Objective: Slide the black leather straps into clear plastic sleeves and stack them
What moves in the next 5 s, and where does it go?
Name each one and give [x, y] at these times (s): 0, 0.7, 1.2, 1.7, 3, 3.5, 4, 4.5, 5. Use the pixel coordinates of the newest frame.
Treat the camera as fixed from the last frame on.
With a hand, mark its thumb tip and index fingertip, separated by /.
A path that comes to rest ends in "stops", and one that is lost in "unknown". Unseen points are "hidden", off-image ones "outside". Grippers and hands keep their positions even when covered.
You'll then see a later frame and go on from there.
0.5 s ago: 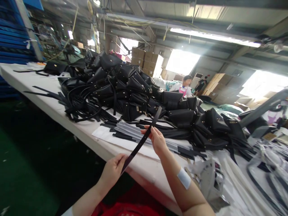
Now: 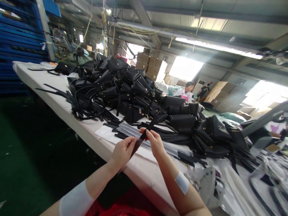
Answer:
black leather strap: [144, 134] [162, 143] [157, 143] hidden hidden hidden hidden hidden hidden
clear plastic sleeve: [133, 151] [153, 145] [154, 142] hidden hidden hidden hidden hidden hidden
black leather strap: hidden hidden hidden hidden hidden hidden [96, 127] [143, 149] [147, 151]
clear plastic sleeve: hidden hidden hidden hidden hidden hidden [81, 165] [106, 203] [114, 187]
left hand: [137, 139]/[139, 143] [128, 164]/[126, 165] [139, 140]/[143, 131] [155, 161]/[156, 165] unknown
right hand: [146, 131]/[141, 131] [186, 131]/[184, 132] [187, 151]/[188, 154] [185, 160]/[184, 159] [92, 115]/[92, 116] unknown

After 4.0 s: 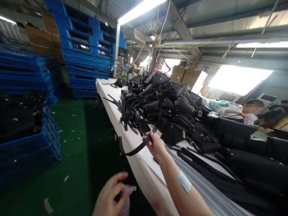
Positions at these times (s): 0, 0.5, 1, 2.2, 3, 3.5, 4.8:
black leather strap: [142, 146] [196, 202] outside outside [215, 191] [223, 199] [215, 186]
clear plastic sleeve: [127, 197] outside outside outside outside outside [215, 186]
left hand: [132, 187]/[132, 191] outside outside outside [205, 208]/outside [230, 201]/[215, 208] [181, 172]/[187, 163]
right hand: [149, 131]/[146, 134] [221, 172]/[215, 173] outside [195, 215]/[183, 207] [229, 186]/[204, 178] [250, 175]/[217, 168] outside

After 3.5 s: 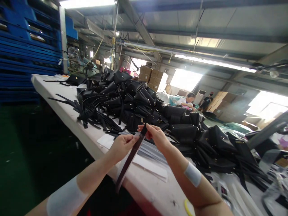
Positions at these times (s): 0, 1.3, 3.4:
black leather strap: [140, 139] [160, 149] hidden
clear plastic sleeve: [128, 161] [160, 149] hidden
bundle of sleeved straps: [155, 155] [155, 155] [144, 132]
left hand: [141, 138]/[140, 147] [139, 148]/[144, 141] [132, 154]/[133, 152]
right hand: [148, 122]/[140, 127] [186, 168]/[186, 157] [180, 141]/[178, 140]

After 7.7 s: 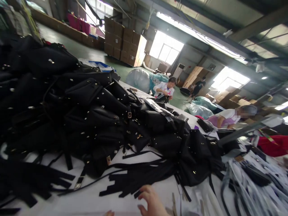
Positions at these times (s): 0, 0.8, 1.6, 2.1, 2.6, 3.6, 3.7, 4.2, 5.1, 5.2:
right hand: [139, 207]/[137, 200] outside outside outside outside outside outside outside outside outside

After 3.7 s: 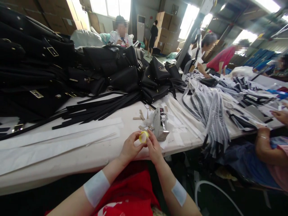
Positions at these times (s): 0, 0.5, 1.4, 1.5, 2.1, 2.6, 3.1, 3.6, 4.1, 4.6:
yellow tape roll: [144, 137] [140, 138] [137, 139] [137, 139] [136, 141] [136, 141] [136, 141] [139, 138] stops
clear plastic sleeve: hidden hidden hidden hidden [75, 174] outside [65, 201] [132, 166] [137, 161] [133, 161]
left hand: [144, 142]/[142, 135] [139, 143]/[139, 138] [104, 137]/[110, 136] [104, 138]/[109, 138] [71, 168]/[77, 171] outside [63, 193]/[68, 193] [137, 143]/[139, 136] [136, 141]/[139, 136] [135, 154]/[136, 156]
right hand: [147, 139]/[148, 130] [143, 139]/[140, 134] [139, 144]/[137, 143] [139, 144]/[137, 144] [83, 182]/[82, 171] outside outside/[71, 201] [123, 179]/[125, 187] [131, 170]/[128, 177] [127, 173]/[126, 175]

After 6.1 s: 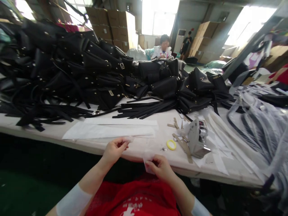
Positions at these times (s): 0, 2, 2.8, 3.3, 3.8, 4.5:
clear plastic sleeve: [145, 156] hidden [84, 188] [119, 185] [121, 186] [103, 189]
pair of black leather straps: hidden hidden [127, 108] [131, 135] [135, 138] [129, 137]
right hand: [146, 163]/[147, 168] [81, 108]/[84, 106] [121, 133]/[123, 132] [114, 183]/[117, 184] [125, 171]/[118, 166] [114, 163]/[111, 162]

